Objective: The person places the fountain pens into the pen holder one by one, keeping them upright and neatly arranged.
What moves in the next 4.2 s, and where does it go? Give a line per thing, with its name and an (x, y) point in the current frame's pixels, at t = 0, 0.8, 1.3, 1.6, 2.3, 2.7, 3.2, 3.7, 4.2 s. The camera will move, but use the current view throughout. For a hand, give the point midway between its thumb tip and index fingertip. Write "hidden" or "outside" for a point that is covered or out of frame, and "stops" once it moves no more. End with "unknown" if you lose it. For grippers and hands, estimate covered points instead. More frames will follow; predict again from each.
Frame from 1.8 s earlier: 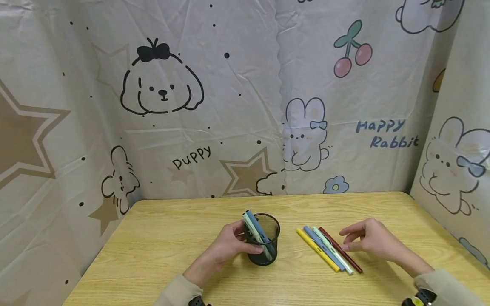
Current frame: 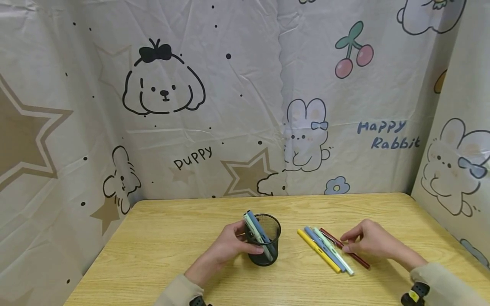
dark red fountain pen: (345, 248) (346, 246) (346, 246) (346, 246) (347, 243) (346, 241) (341, 238) (333, 234) (325, 231)
right hand: (338, 243) (339, 243) (337, 244) (338, 245) (339, 242) (338, 239) (334, 236) (327, 232) (318, 230)

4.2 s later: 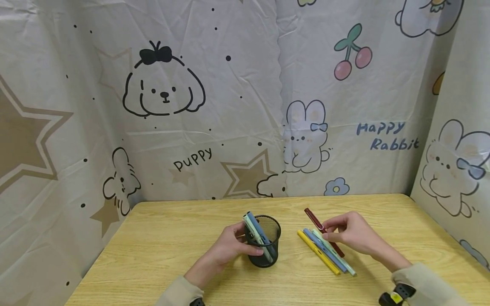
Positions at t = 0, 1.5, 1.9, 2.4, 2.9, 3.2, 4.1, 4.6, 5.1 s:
dark red fountain pen: (325, 232) (300, 215) (291, 207) (281, 204) (273, 206) (271, 208) (268, 214) (266, 216) (266, 217)
right hand: (318, 231) (296, 213) (289, 206) (277, 205) (270, 207) (267, 208) (265, 213) stops

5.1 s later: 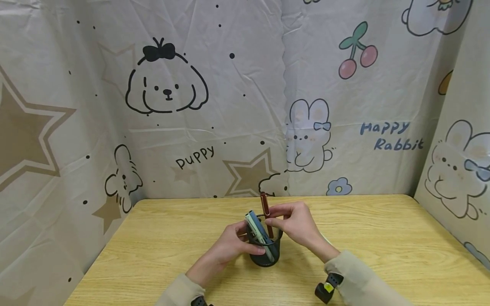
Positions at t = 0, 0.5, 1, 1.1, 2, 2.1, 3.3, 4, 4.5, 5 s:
dark red fountain pen: (268, 217) (264, 230) stops
right hand: (265, 216) (271, 214) (291, 217) (294, 217) (315, 221) (317, 221) (329, 239) (330, 245) (330, 247) (333, 244)

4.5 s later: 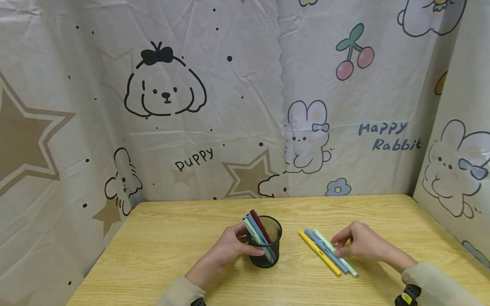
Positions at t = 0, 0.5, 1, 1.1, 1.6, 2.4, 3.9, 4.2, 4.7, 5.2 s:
mint green fountain pen: (335, 252) (338, 250) (338, 250) (338, 250) (339, 248) (342, 248) (343, 245) (342, 243) (340, 240) (337, 238)
right hand: (329, 248) (332, 245) (331, 247) (331, 247) (332, 247) (333, 246) (336, 242) (335, 240) (332, 237) (330, 235)

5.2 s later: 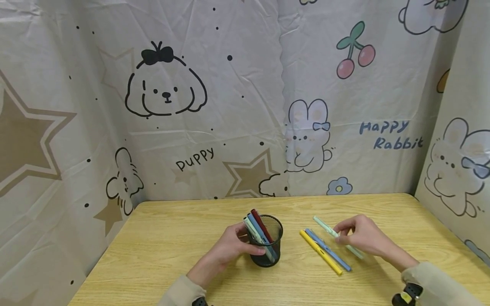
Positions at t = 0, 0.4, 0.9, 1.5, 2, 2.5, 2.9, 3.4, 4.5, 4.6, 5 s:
mint green fountain pen: (338, 237) (335, 234) (331, 231) (323, 227) (311, 224) (297, 219) (290, 213) (282, 209) (268, 215) (268, 216) (267, 220)
right hand: (331, 234) (328, 232) (324, 229) (316, 225) (305, 221) (293, 216) (287, 213) (279, 210) (264, 216) stops

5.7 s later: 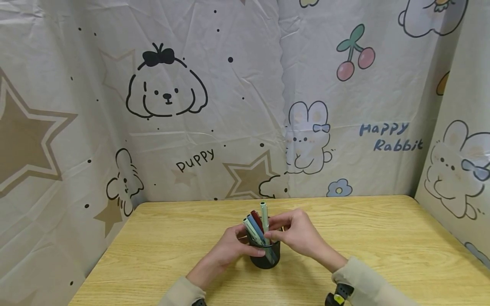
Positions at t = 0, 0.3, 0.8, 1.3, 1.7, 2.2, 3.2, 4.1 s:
right hand: (263, 227) (263, 229) (262, 231) (280, 222) (302, 225) (317, 233) (324, 247) (322, 248)

